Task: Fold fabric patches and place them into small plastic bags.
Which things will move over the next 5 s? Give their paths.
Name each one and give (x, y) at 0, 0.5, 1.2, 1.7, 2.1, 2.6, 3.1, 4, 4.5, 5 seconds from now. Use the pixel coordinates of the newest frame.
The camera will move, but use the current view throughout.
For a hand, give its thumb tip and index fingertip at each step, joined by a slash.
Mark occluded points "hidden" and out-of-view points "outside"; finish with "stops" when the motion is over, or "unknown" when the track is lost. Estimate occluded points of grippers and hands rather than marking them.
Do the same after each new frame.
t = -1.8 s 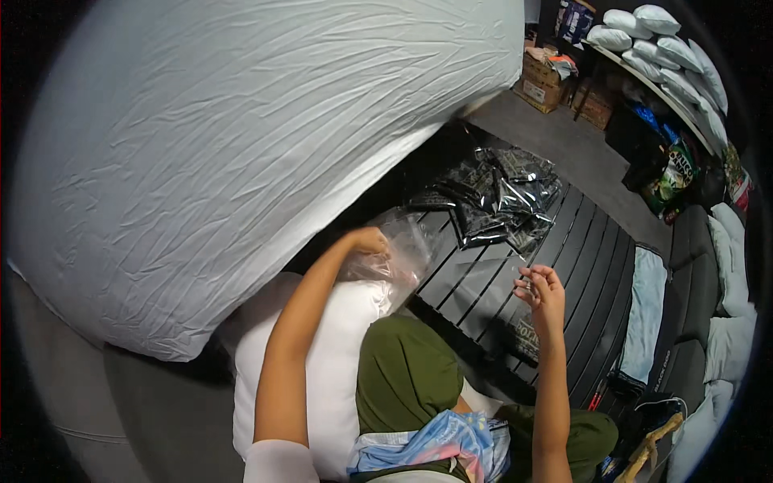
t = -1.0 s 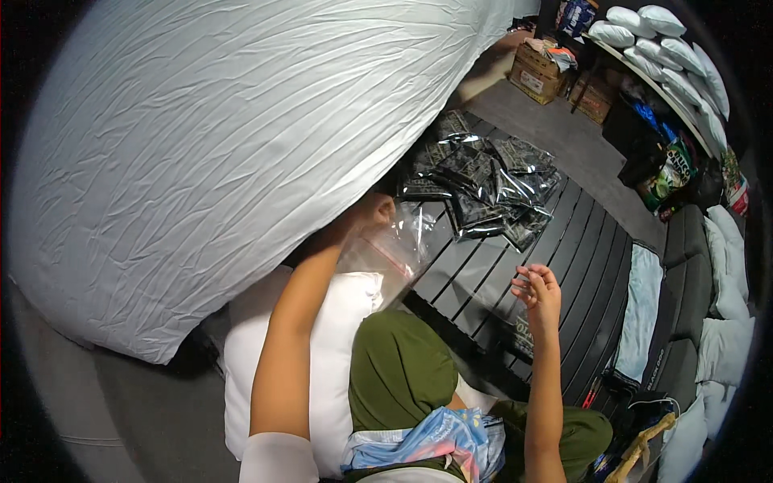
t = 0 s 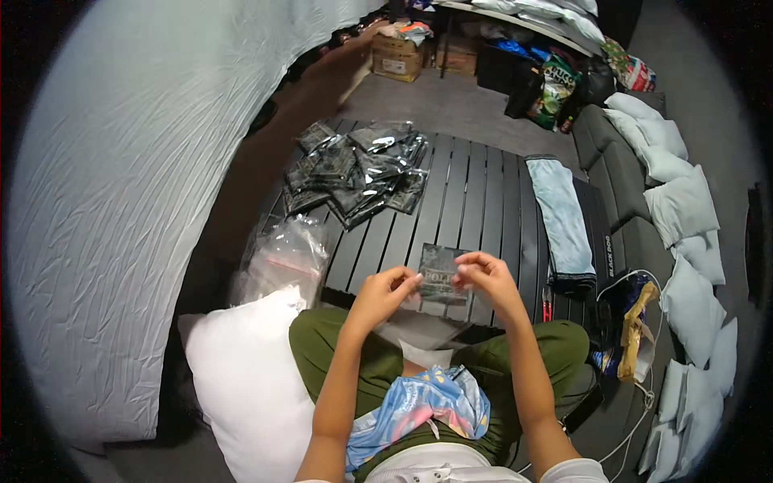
small clear plastic bag: (432, 302) (436, 319) (440, 329) (428, 334) (417, 345) (392, 272) (410, 287) (418, 225) (461, 243) (459, 258)
folded camouflage POLICE fabric patch: (442, 272) (442, 272) (442, 272) (442, 272) (442, 272) (442, 272) (442, 272) (442, 272) (453, 284) (451, 280)
left hand: (414, 278)/(413, 283) (413, 300)/(403, 273) (442, 323)/(436, 301) (422, 311)/(423, 297) (408, 311)/(415, 316) (400, 300)/(402, 287) (425, 342)/(429, 333) (404, 240)/(392, 225) (429, 254)/(428, 239) (426, 253)/(425, 238)
right hand: (463, 268)/(458, 263) (442, 300)/(436, 294) (454, 290)/(448, 296) (441, 317)/(438, 304) (422, 343)/(416, 325) (399, 334)/(391, 304) (394, 316)/(392, 286) (451, 314)/(446, 312) (441, 289)/(440, 292) (439, 281)/(444, 288)

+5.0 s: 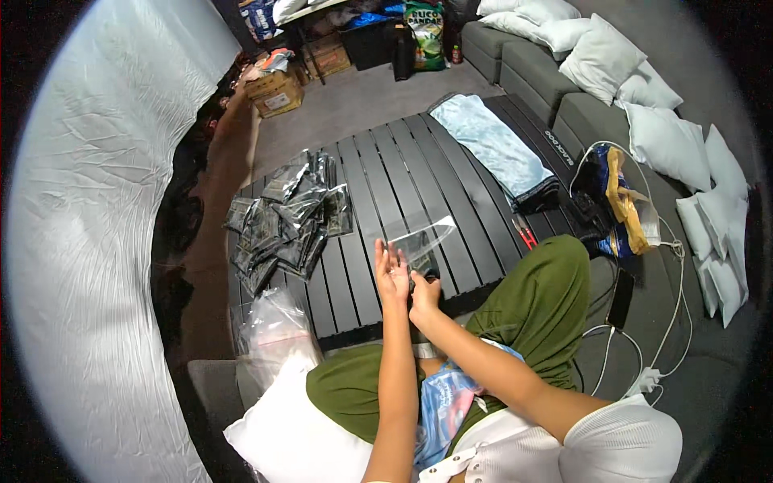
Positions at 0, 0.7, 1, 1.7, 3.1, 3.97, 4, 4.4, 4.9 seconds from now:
small clear plastic bag: (419, 239) (417, 238) (393, 252) (430, 272) (452, 257) (462, 260) (462, 263) (444, 264) (429, 291)
folded camouflage POLICE fabric patch: (422, 264) (416, 264) (446, 280) (454, 296) (459, 280) (453, 279) (453, 282) (431, 286) (430, 323)
left hand: (387, 254)/(379, 240) (390, 253)/(381, 240) (372, 260)/(365, 251) (412, 282)/(410, 263) (445, 295)/(458, 264) (479, 311)/(476, 276) (480, 312)/(477, 276) (486, 328)/(485, 297) (393, 303)/(385, 280)
right hand: (415, 270)/(423, 273) (418, 270)/(422, 270) (464, 274)/(458, 273) (472, 285)/(468, 280) (488, 258)/(467, 255) (480, 263)/(470, 264) (480, 262)/(471, 264) (468, 267)/(461, 272) (466, 317)/(455, 313)

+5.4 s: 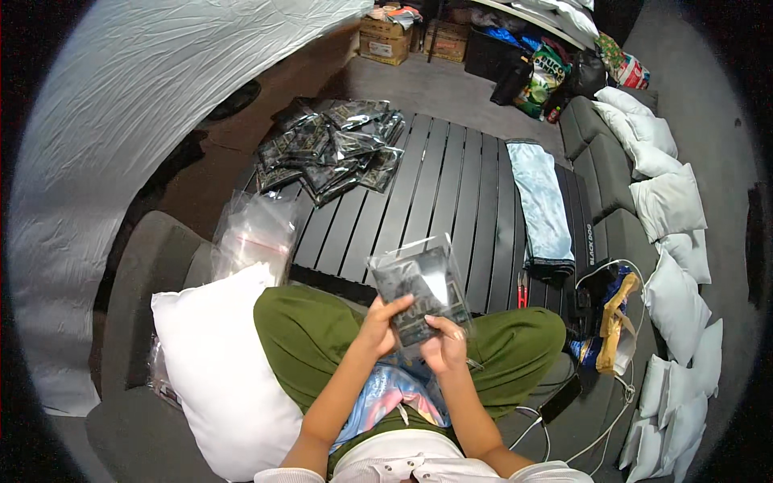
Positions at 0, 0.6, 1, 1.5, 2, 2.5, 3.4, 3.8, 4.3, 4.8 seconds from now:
small clear plastic bag: (419, 293) (415, 297) (401, 303) (403, 330) (427, 287) (427, 270) (423, 285) (426, 291) (429, 282) (406, 258)
folded camouflage POLICE fabric patch: (419, 296) (415, 297) (401, 301) (403, 323) (427, 286) (427, 274) (423, 289) (426, 293) (429, 285) (406, 260)
left hand: (401, 294)/(405, 275) (392, 297)/(417, 296) (370, 300)/(399, 295) (370, 302)/(396, 299) (407, 277)/(419, 249) (406, 240)/(414, 242) (418, 253)/(424, 250) (425, 264)/(426, 259) (415, 252)/(421, 249) (378, 225)/(379, 228)
right hand: (430, 319)/(423, 306) (445, 301)/(428, 290) (462, 332)/(440, 324) (440, 342)/(427, 331) (454, 256)/(444, 254) (460, 251)/(456, 254) (427, 254)/(428, 246) (430, 254)/(432, 251) (494, 231)/(488, 233) (474, 261)/(469, 264)

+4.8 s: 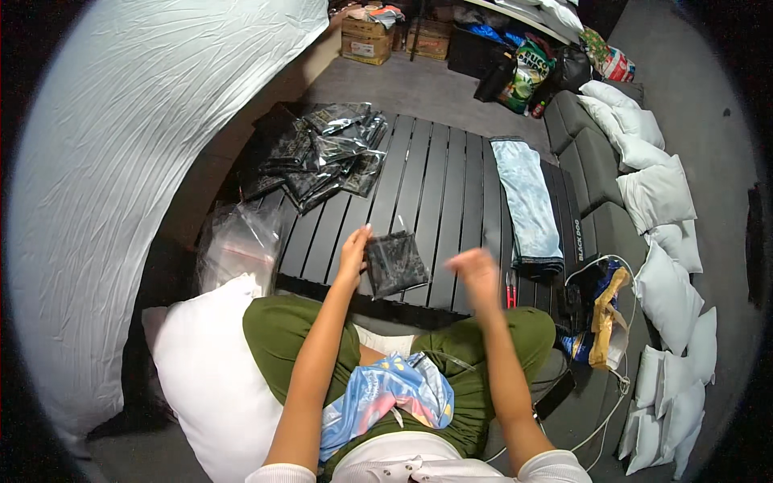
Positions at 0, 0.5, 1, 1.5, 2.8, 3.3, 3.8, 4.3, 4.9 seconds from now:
small clear plastic bag: (396, 262) (395, 260) (396, 259) (403, 261) (417, 274) (406, 271) stops
folded camouflage POLICE fabric patch: (396, 263) (395, 260) (396, 259) (403, 261) (417, 274) (406, 271) stops
left hand: (366, 229)/(368, 232) (382, 242)/(376, 229) (389, 241)/(388, 227) (390, 244)/(394, 233) (404, 254)/(409, 245) (393, 240)/(400, 241) (388, 238)/(385, 241) (385, 231)/(382, 232) (383, 230)/(384, 230)
right hand: (465, 264)/(460, 267) (399, 330)/(398, 315) (409, 334)/(400, 324) (413, 321)/(417, 311) (441, 256)/(438, 251) (442, 244)/(436, 245) (440, 243)/(439, 244) stops

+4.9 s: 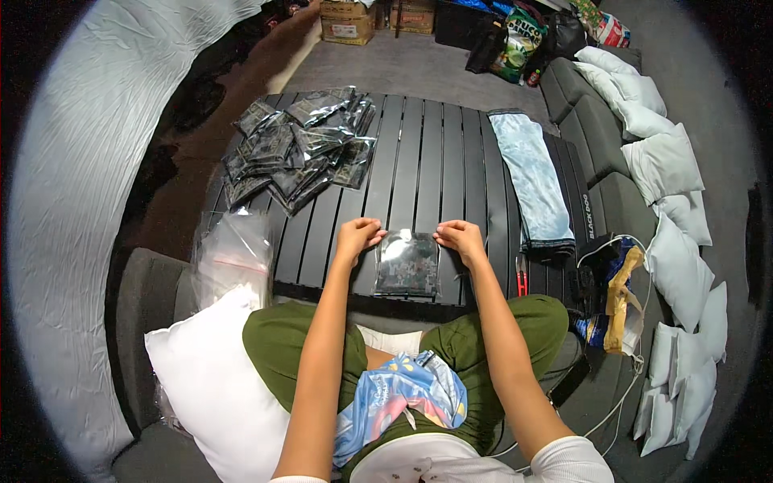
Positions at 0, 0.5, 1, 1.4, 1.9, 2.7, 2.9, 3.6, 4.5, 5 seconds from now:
left hand: (377, 223)/(378, 223) (374, 232)/(373, 230) (373, 245)/(371, 242) (372, 249)/(371, 248) (370, 252)/(370, 245) (408, 265)/(393, 239) (405, 266)/(388, 238) (376, 233)/(369, 223) (396, 264)/(393, 244) (379, 262)/(370, 239)
right hand: (441, 227)/(440, 227) (439, 236)/(439, 235) (442, 243)/(441, 241) (443, 248)/(442, 244) (451, 256)/(443, 246) (410, 277)/(426, 241) (414, 278)/(435, 242) (441, 228)/(443, 227) (401, 276)/(412, 251) (420, 272)/(428, 249)

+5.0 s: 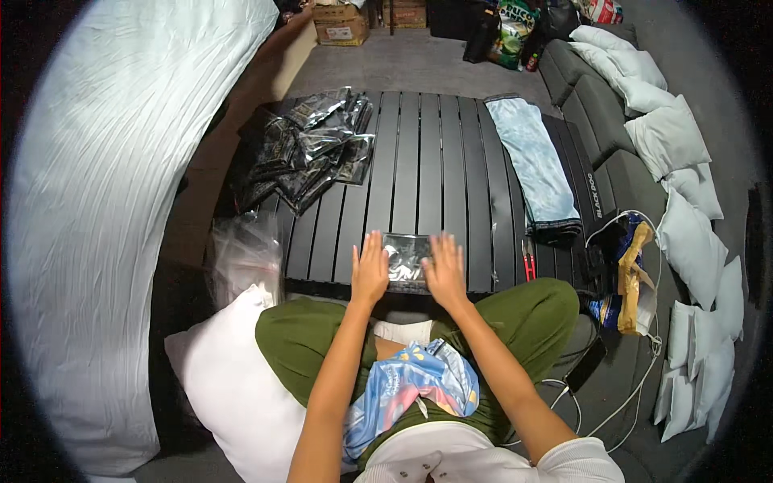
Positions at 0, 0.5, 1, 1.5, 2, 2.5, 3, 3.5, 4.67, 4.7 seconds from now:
small clear plastic bag: (407, 258) (412, 250) (416, 266) (406, 275) stops
folded camouflage POLICE fabric patch: (407, 258) (412, 250) (416, 266) (406, 275) stops
thin clear adhesive backing strip: (495, 273) (495, 273) (495, 273) hidden hidden hidden (484, 262) hidden hidden hidden
left hand: (387, 252)/(377, 231) (405, 261)/(403, 237) (401, 263)/(400, 240) (510, 350)/(512, 316) (511, 333)/(514, 315) (511, 339)/(515, 327) (422, 321)/(419, 320) (402, 304)/(399, 304) (375, 296)/(372, 301) (375, 297)/(372, 299)
right hand: (428, 260)/(434, 237) (413, 265)/(413, 244) (425, 261)/(428, 238) (495, 230)/(496, 211) (494, 223)/(495, 220) (494, 237)/(500, 232) (481, 293)/(485, 283) (436, 310)/(438, 309) (427, 315)/(430, 313) (428, 316)/(431, 314)

